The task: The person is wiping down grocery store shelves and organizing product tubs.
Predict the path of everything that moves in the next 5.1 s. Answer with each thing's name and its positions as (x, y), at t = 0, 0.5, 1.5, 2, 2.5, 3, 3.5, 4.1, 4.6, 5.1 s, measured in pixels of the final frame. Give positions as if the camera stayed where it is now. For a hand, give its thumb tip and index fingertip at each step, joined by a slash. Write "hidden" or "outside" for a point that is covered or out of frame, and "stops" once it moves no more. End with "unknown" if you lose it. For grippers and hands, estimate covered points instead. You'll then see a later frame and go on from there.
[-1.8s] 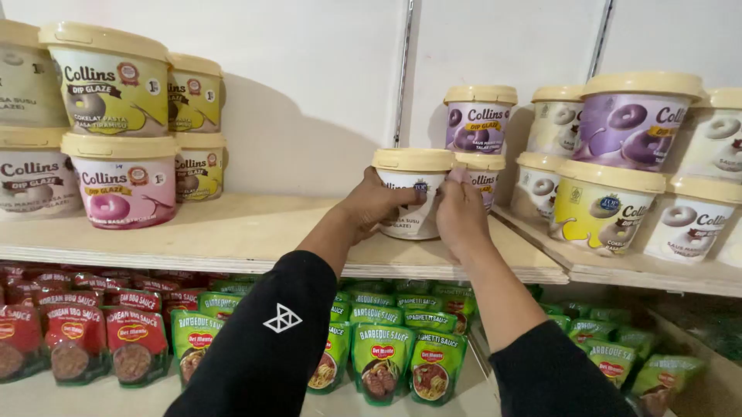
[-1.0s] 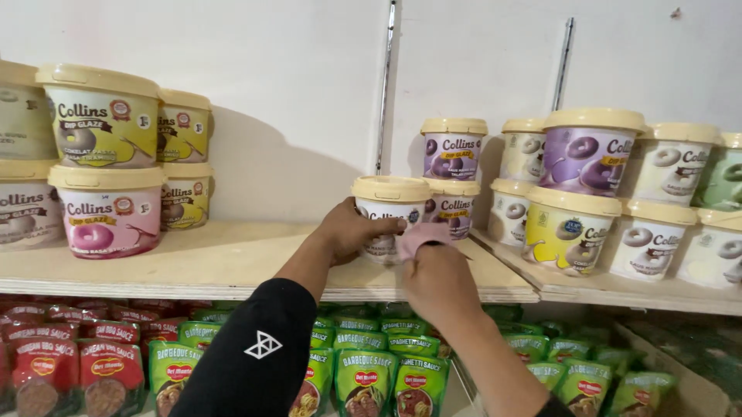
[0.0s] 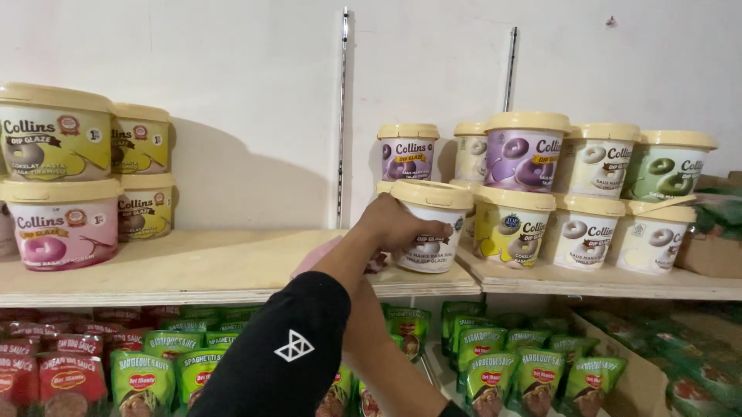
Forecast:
white Collins glaze tub: (429, 227) (412, 228) (416, 229) (410, 228) (415, 224) (407, 223) stops
pink cleaning cloth: (319, 257) hidden hidden (319, 259) (327, 254) (338, 237) (295, 245) (329, 223) (341, 245) (345, 235)
yellow Collins glaze tub: (56, 133) (56, 133) (56, 133) (56, 133) (56, 133) (56, 133) (56, 133) (49, 134) (91, 134) (247, 198)
left hand: (443, 236)/(426, 223) (416, 254)/(395, 223) (419, 266)/(394, 224) (414, 260)/(382, 221) (411, 245)/(387, 236) (316, 242)/(302, 233) (99, 139)/(25, 67) (90, 154)/outside (116, 163)/outside (255, 233)/(192, 169)
right hand: (319, 306)/(322, 296) (320, 297)/(324, 301) (315, 304)/(320, 294) (313, 308)/(319, 287) (316, 302)/(319, 289) (319, 269)/(328, 264) (308, 234)/(321, 240) (342, 225)/(353, 219) (363, 230)/(365, 226) (354, 228)/(365, 221)

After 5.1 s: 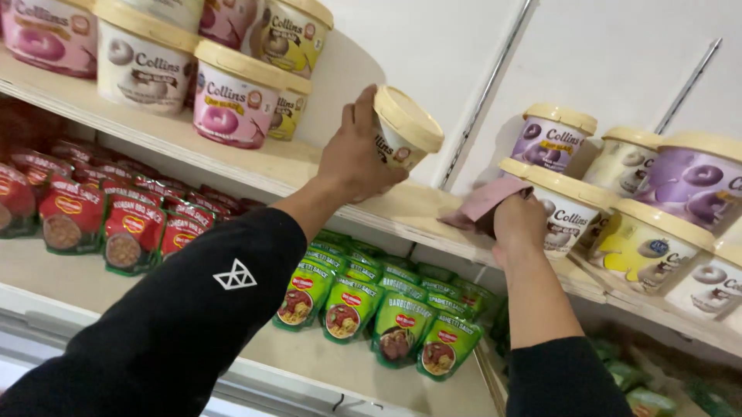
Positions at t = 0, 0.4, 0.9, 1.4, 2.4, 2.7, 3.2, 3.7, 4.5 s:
pink cleaning cloth: (487, 204) (525, 207) (526, 130) (458, 134) (447, 95) (412, 128) (449, 178) (456, 172) (460, 160)
yellow Collins glaze tub: (398, 133) (407, 153) (434, 154) (425, 145) (433, 153) (414, 156) (411, 169) (426, 177) (424, 169)
left hand: (404, 172)/(370, 86) (421, 183)/(382, 100) (431, 193)/(412, 106) (445, 200)/(416, 125) (445, 198)/(419, 124) (434, 195)/(403, 133) (436, 163)/(378, 146) (443, 189)/(414, 157) (434, 199)/(413, 158)
right hand: (507, 202)/(508, 197) (522, 199)/(518, 199) (521, 132)/(547, 111) (398, 137)/(387, 121) (455, 110)/(453, 91) (431, 108)/(418, 110) (461, 164)/(461, 166) (504, 137)/(472, 154) (508, 135)/(449, 147)

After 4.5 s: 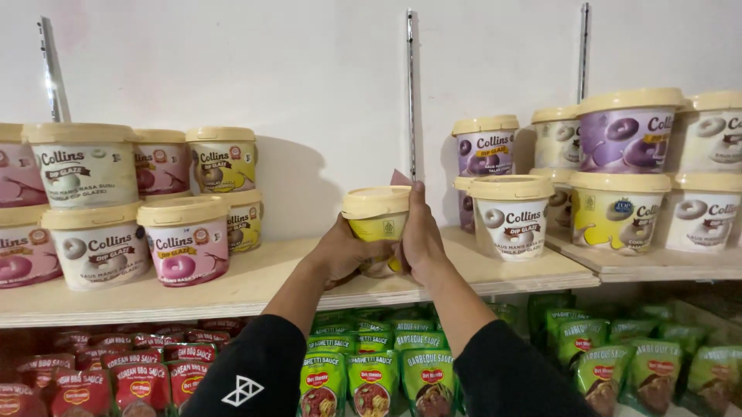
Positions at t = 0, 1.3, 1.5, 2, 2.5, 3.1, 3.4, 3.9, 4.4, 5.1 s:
pink cleaning cloth: (400, 214) (392, 248) (395, 257) (396, 251) (397, 256) (399, 264) (400, 259) (401, 233) (399, 263) (401, 266)
left hand: (397, 254)/(369, 221) (400, 232)/(357, 215) (405, 243)/(352, 220) (392, 238)/(347, 213) (405, 242)/(346, 215) (407, 246)/(349, 223) (408, 242)/(350, 216) (403, 242)/(351, 207) (404, 248)/(351, 222) (413, 247)/(351, 206)
right hand: (425, 183)/(391, 204) (404, 191)/(374, 212) (410, 187)/(413, 202) (419, 176)/(400, 199) (408, 168)/(400, 193) (421, 190)/(377, 218) (414, 184)/(402, 205) (410, 165)/(397, 185) (420, 173)/(385, 205) (418, 192)/(402, 210)

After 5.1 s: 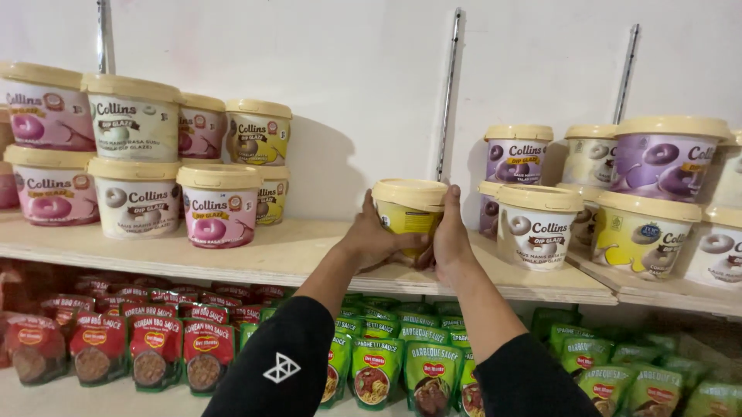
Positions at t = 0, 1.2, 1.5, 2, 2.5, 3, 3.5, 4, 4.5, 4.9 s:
pink cleaning cloth: (425, 257) (455, 265) (452, 266) (469, 261) hidden hidden hidden hidden hidden hidden
yellow Collins glaze tub: (409, 221) (416, 223) (410, 220) (442, 180) (517, 137) (547, 148) (534, 147) (532, 151) (539, 146) (541, 147)
left hand: (443, 240)/(379, 192) (440, 261)/(418, 233) (454, 259)/(396, 231) (505, 210)/(425, 191) (594, 161)/(506, 150) (620, 171)/(540, 154) (605, 164)/(523, 159) (593, 173)/(509, 149) (601, 180)/(526, 161) (596, 187)/(558, 181)
right hand: (455, 186)/(431, 202) (452, 269)/(474, 274) (452, 262)/(455, 248) (478, 260)/(476, 269) (490, 267)/(491, 266) (505, 288)/(500, 270) (513, 288)/(511, 277) (494, 280)/(499, 261) (505, 268)/(514, 253) (502, 269)/(510, 265)

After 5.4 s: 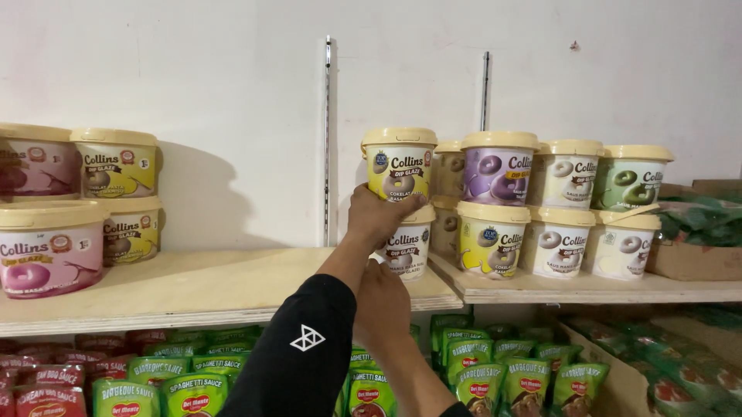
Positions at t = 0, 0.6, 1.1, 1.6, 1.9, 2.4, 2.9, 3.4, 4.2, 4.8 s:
pink cleaning cloth: hidden hidden hidden (339, 266) (242, 230) (148, 233) (136, 232) (155, 237) (161, 245) (192, 225)
yellow Collins glaze tub: (116, 163) (116, 163) (116, 163) (116, 163) (116, 163) (116, 163) (99, 163) (98, 157) (227, 207) (234, 264)
left hand: (419, 203)/(400, 201) (435, 225)/(378, 199) (380, 238)/(355, 231) (349, 283)/(349, 243) (233, 262)/(232, 234) (154, 251)/(145, 229) (149, 253)/(148, 239) (167, 257)/(170, 242) (180, 269)/(160, 237) (192, 227)/(179, 179)
right hand: (346, 287)/(351, 281) (340, 282)/(354, 286) (355, 280)/(368, 285) (321, 237)/(341, 246) (192, 232)/(237, 181) (107, 201)/(136, 154) (66, 162)/(99, 116) (74, 154)/(100, 124) (211, 206)/(240, 175) (195, 263)/(242, 182)

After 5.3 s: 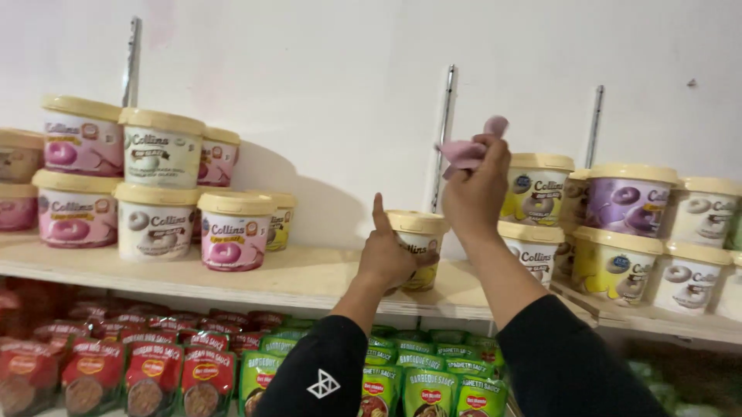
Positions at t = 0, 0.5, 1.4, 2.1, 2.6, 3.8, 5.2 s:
pink cleaning cloth: (470, 148) (409, 205) (383, 205) (367, 212) (392, 213) hidden (442, 237)
yellow Collins glaze tub: (413, 250) (401, 233) (397, 235) (401, 226) (405, 220) (400, 247) (399, 244)
left hand: (437, 256)/(375, 200) (435, 265)/(393, 208) (432, 263)/(386, 211) (422, 256)/(382, 219) (415, 260)/(394, 214) (418, 244)/(385, 230) (415, 241)/(370, 232)
right hand: (464, 169)/(473, 138) (388, 215)/(396, 184) (393, 216)/(389, 191) (364, 224)/(360, 199) (367, 215)/(372, 205) (446, 210)/(433, 233) (420, 213)/(436, 226)

